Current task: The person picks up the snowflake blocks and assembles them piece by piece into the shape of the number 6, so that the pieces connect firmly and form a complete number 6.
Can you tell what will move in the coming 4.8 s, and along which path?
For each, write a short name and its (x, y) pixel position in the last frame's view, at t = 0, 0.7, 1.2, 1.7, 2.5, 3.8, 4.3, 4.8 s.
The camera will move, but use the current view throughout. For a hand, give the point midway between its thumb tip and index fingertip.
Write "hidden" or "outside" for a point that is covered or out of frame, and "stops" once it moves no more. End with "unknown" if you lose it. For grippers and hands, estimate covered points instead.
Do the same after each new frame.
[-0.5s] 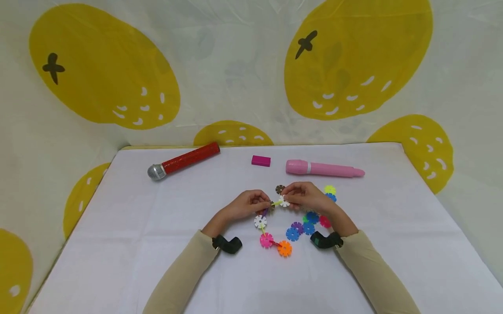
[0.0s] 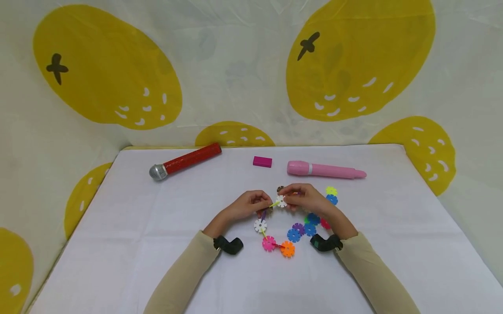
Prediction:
chain of multicolored snowflake blocks: (261, 226) (260, 235) (260, 235) (260, 235) (260, 236) (261, 236) (262, 238) (264, 240)
orange snowflake block: hidden (292, 196) (292, 196) (292, 196) (289, 197) (282, 203) stops
right hand: (286, 197) (282, 202) (289, 197) (297, 196) (294, 198) (287, 207) (285, 205) (288, 197)

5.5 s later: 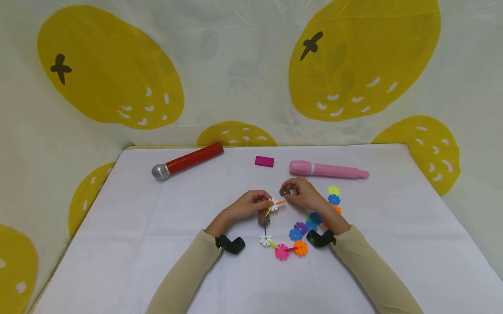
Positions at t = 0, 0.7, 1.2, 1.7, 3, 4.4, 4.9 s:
chain of multicolored snowflake blocks: (266, 239) (267, 238) (266, 238) (266, 238) (269, 245) (270, 253) (270, 253)
white snowflake block: (273, 205) (274, 204) (273, 203) (273, 204) (268, 210) (262, 216) (262, 216)
orange snowflake block: (281, 202) (281, 201) (281, 201) (281, 202) (273, 204) (269, 209) (269, 209)
brown snowflake block: (284, 191) (289, 199) (291, 199) (289, 197) (279, 198) (276, 204) (276, 204)
right hand: (289, 193) (294, 194) (295, 193) (294, 193) (288, 196) (296, 229) (297, 229)

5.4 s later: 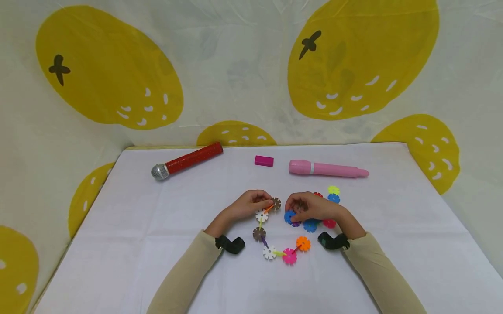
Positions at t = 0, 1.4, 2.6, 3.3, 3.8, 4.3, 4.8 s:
blue snowflake block: (290, 216) (283, 202) stops
purple snowflake block: (296, 222) (296, 222) (296, 222) (296, 220) (293, 215) (292, 202) (289, 202)
right hand: (294, 217) (291, 205) (297, 217) (299, 219) (297, 212) (295, 198) (294, 197)

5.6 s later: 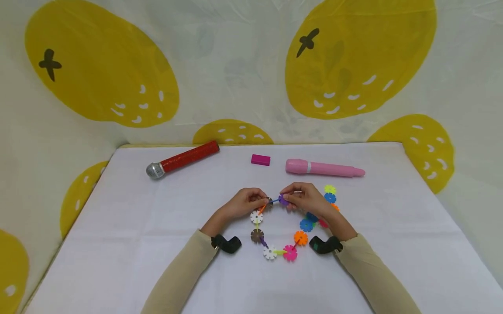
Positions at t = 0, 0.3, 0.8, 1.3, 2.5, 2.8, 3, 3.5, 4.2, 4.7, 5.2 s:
chain of multicolored snowflake blocks: (270, 252) (271, 253) (276, 254) (281, 258) stops
white snowflake block: (256, 217) (256, 218) (259, 219) (253, 231) stops
orange snowflake block: (263, 208) (262, 210) (263, 210) (256, 221) stops
brown snowflake block: (270, 202) (269, 204) (267, 202) (259, 213) stops
blue snowflake block: (276, 201) (275, 205) (271, 199) (265, 208) stops
purple snowflake block: (284, 200) (283, 203) (279, 195) (272, 203) stops
blue snowflake block: (307, 224) (307, 224) (307, 224) (307, 224) (307, 224) (304, 220) (303, 217) (292, 207) (281, 204) stops
right hand: (289, 196) (287, 200) (288, 192) (283, 200) (307, 224) (307, 223) (305, 219) (298, 210) (289, 206) (289, 205) (285, 207)

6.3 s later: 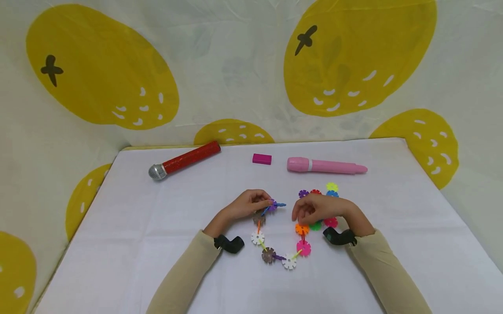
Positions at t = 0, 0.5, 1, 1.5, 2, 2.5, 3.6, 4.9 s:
chain of multicolored snowflake blocks: (290, 262) (294, 247) (296, 241) stops
right hand: (303, 222) (295, 208) (291, 202) (293, 203) (292, 201) (289, 203) (293, 203) (288, 204)

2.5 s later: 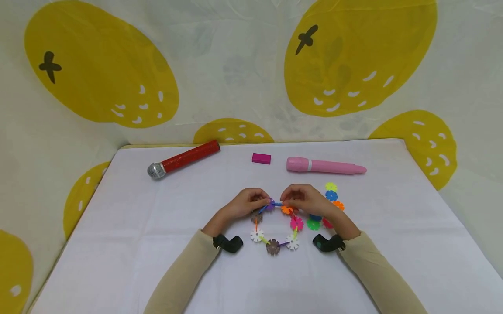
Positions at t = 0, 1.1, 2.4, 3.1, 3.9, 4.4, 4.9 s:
chain of multicolored snowflake blocks: (292, 242) (292, 241) (294, 241) (296, 238) (295, 237) (295, 236) (296, 230)
left hand: (275, 203) (275, 203) (275, 202) (272, 199) (271, 248) (278, 250) (280, 236)
right hand: (289, 203) (292, 203) (287, 204) (293, 201) (296, 242) (294, 243) (291, 237)

